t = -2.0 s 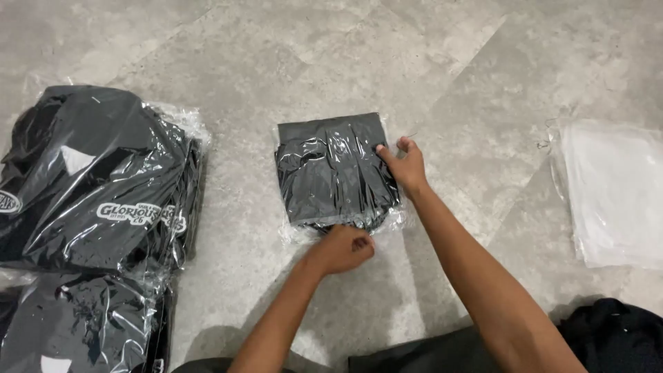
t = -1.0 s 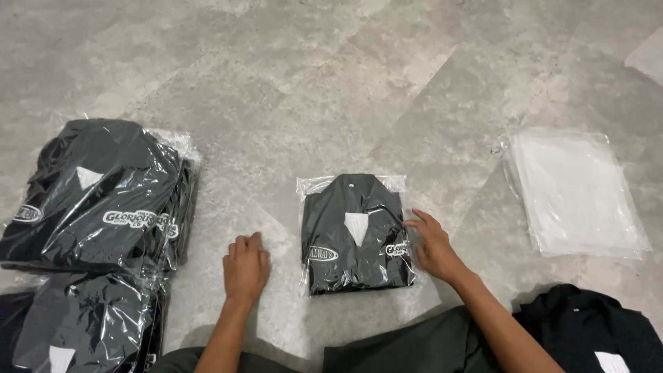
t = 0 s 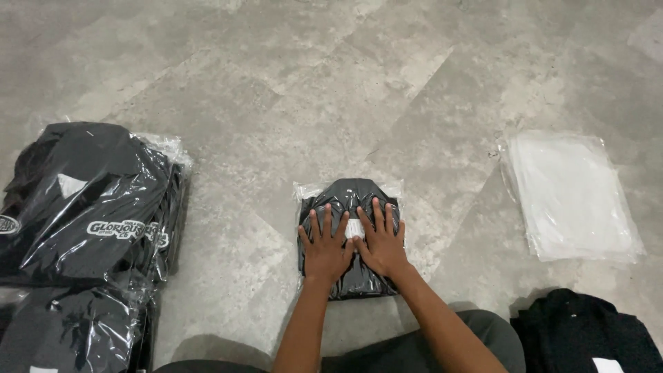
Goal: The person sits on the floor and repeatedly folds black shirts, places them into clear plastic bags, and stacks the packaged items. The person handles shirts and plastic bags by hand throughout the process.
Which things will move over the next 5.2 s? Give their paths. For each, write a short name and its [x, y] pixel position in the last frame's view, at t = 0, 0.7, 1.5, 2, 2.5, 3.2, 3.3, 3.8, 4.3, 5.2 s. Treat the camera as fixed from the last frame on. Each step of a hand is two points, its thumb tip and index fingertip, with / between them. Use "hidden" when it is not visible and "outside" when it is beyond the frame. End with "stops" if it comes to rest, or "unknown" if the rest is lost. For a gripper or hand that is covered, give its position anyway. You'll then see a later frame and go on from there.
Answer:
black shirt packaged in clear plastic: [351, 237] [343, 277] [78, 345] [82, 352] [73, 344] stops
folded black shirt: [585, 335] [585, 335] [585, 335] [585, 335] [585, 335] [585, 335] [585, 335] [585, 335] [585, 335] outside
left hand: [350, 238]/[346, 213] [298, 262]/[289, 260] outside outside [22, 346]/outside [42, 338]/[27, 303] [41, 337]/[28, 304] [60, 334]/[46, 301] [284, 302]/[290, 281] outside
right hand: [355, 238]/[358, 209] [372, 269]/[382, 265] [85, 322]/[146, 282] [94, 347]/[137, 319] outside/[24, 342] outside/[60, 332] outside/[63, 331] outside/[69, 353] [324, 301]/[322, 280] outside

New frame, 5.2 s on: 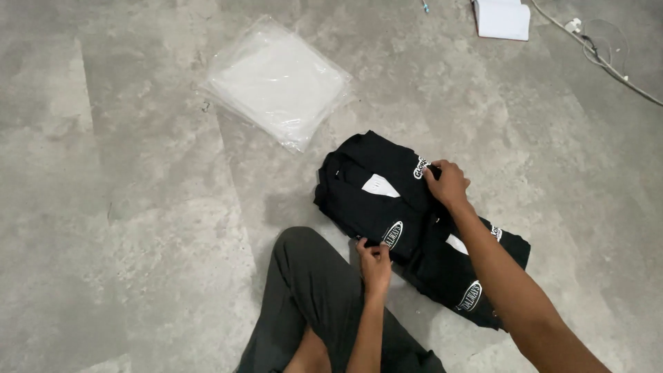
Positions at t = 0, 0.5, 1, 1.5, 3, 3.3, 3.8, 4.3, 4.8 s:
folded black shirt: [381, 194] [380, 194] [380, 194] [366, 193] [201, 272] [179, 282] [174, 293] [159, 285] [159, 285]
left hand: [384, 244]/[365, 239] [381, 239]/[362, 243] [378, 234]/[368, 242] [345, 220]/[339, 229] [164, 298]/[142, 308] [142, 324]/[122, 328] [144, 353]/[126, 367] [262, 219]/[268, 212] [293, 164]/[289, 143]
right hand: [423, 169]/[432, 164] [433, 165]/[450, 168] [420, 177]/[425, 169] [402, 172]/[402, 172] [194, 228]/[198, 203] [188, 239]/[190, 220] [190, 243]/[192, 235] [291, 142]/[293, 124] [295, 130]/[299, 133]

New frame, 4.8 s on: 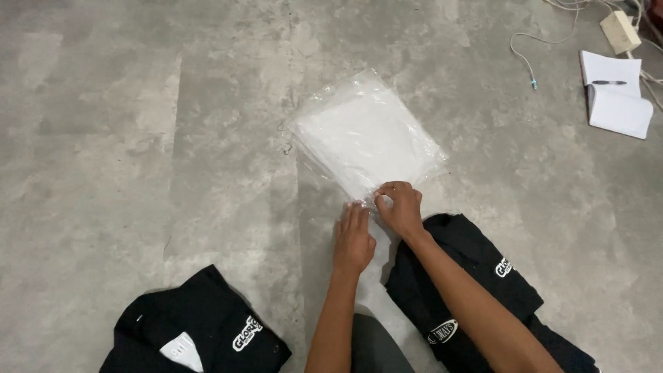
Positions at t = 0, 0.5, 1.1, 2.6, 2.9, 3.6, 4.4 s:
clear plastic bag: [369, 142] [370, 146] [369, 149] [365, 166] [360, 166] [235, 321] outside
left hand: [369, 235]/[368, 210] [365, 213]/[360, 191] [370, 205]/[369, 193] [331, 134]/[335, 118] [312, 147]/[326, 149] [187, 333]/[197, 320] outside
right hand: [376, 195]/[378, 197] [383, 192]/[379, 193] [396, 182]/[393, 185] [399, 245]/[392, 256] [369, 258]/[364, 264] outside [238, 288]/[246, 272]

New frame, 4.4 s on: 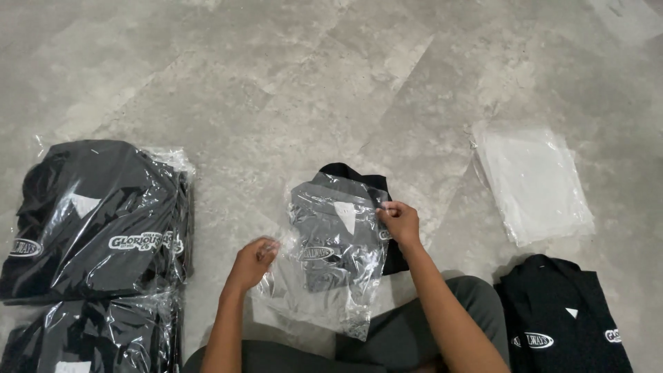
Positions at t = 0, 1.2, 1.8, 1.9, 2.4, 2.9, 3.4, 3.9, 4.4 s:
folded black shirt: [349, 226] [349, 226] [349, 226] [343, 230] [366, 231] [401, 193] [408, 212] stops
clear plastic bag: [323, 254] [334, 267] [265, 247] stops
left hand: [276, 252]/[277, 247] [312, 335]/[320, 325] [278, 272]/[266, 252] [272, 271]/[260, 251] [269, 270]/[257, 252] [272, 270]/[256, 252] [276, 264]/[264, 247] [370, 215]/[359, 212] [367, 211]/[361, 209]
right hand: [378, 211]/[386, 205] [403, 218]/[382, 220] [363, 217]/[368, 211] [374, 215]/[391, 207] [383, 222]/[389, 211] [431, 200]/[434, 200] [459, 221]/[453, 222] [443, 217]/[446, 216] [442, 216]/[445, 216]

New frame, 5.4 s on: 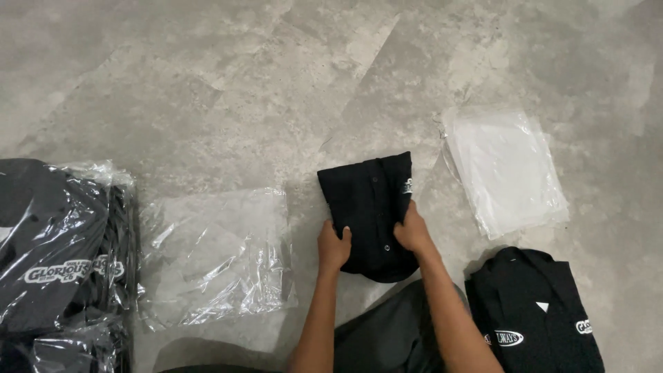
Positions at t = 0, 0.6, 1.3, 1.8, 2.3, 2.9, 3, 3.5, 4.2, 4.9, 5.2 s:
folded black shirt: [371, 216] [354, 220] [375, 224] [365, 242] [365, 244] [346, 244] [332, 242] [320, 252] [296, 248] [291, 242] [289, 239]
clear plastic bag: [215, 257] [215, 257] [216, 250] [234, 221] [235, 217] [231, 209] [229, 210] [224, 218] [232, 202] [234, 198] [234, 195]
left hand: [346, 226]/[336, 223] [350, 235]/[338, 232] [264, 255]/[251, 237] [278, 258]/[267, 249] [275, 256]/[271, 253] [267, 239]/[266, 236] [266, 235]/[265, 230] [268, 226]/[269, 223] [280, 245]/[280, 241] [260, 250]/[230, 258] [274, 256]/[258, 256]
right hand: [398, 221]/[403, 201] [346, 260]/[365, 214] [369, 236]/[378, 211] [361, 262]/[368, 239] [361, 266]/[367, 241] [347, 273]/[360, 227] [347, 277]/[353, 229] [342, 285]/[324, 237] [313, 279]/[303, 228] [305, 272]/[303, 222] [303, 270]/[306, 221]

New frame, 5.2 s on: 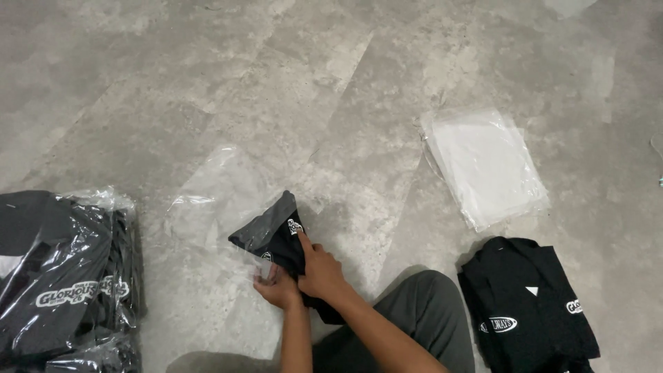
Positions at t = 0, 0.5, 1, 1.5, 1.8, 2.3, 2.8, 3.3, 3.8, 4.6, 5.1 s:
folded black shirt: [285, 249] [278, 242] [278, 238] [270, 233] [268, 233] [235, 237] [220, 234] [229, 235] [239, 235] [249, 224] [275, 215]
clear plastic bag: [230, 212] [228, 215] [243, 223] [246, 219] [249, 221] [232, 229] [232, 236] [240, 237] [242, 239] [249, 229] [275, 217]
left hand: [273, 268]/[257, 269] [272, 274]/[270, 266] [289, 284]/[280, 275] [286, 291]/[278, 280] [284, 289]/[275, 282] [279, 291]/[271, 287] [277, 293]/[268, 286] [282, 294]/[282, 301] [278, 300]/[274, 300] [260, 296]/[234, 283] [254, 282]/[245, 281]
right hand: [301, 276]/[300, 230] [289, 263]/[288, 216] [286, 259]/[298, 224] [280, 254]/[284, 240] [285, 252]/[284, 242] [248, 255]/[239, 221] [228, 249]/[230, 205] [263, 230]/[259, 199] [235, 285]/[235, 225] [277, 236]/[280, 204] [280, 271]/[279, 235]

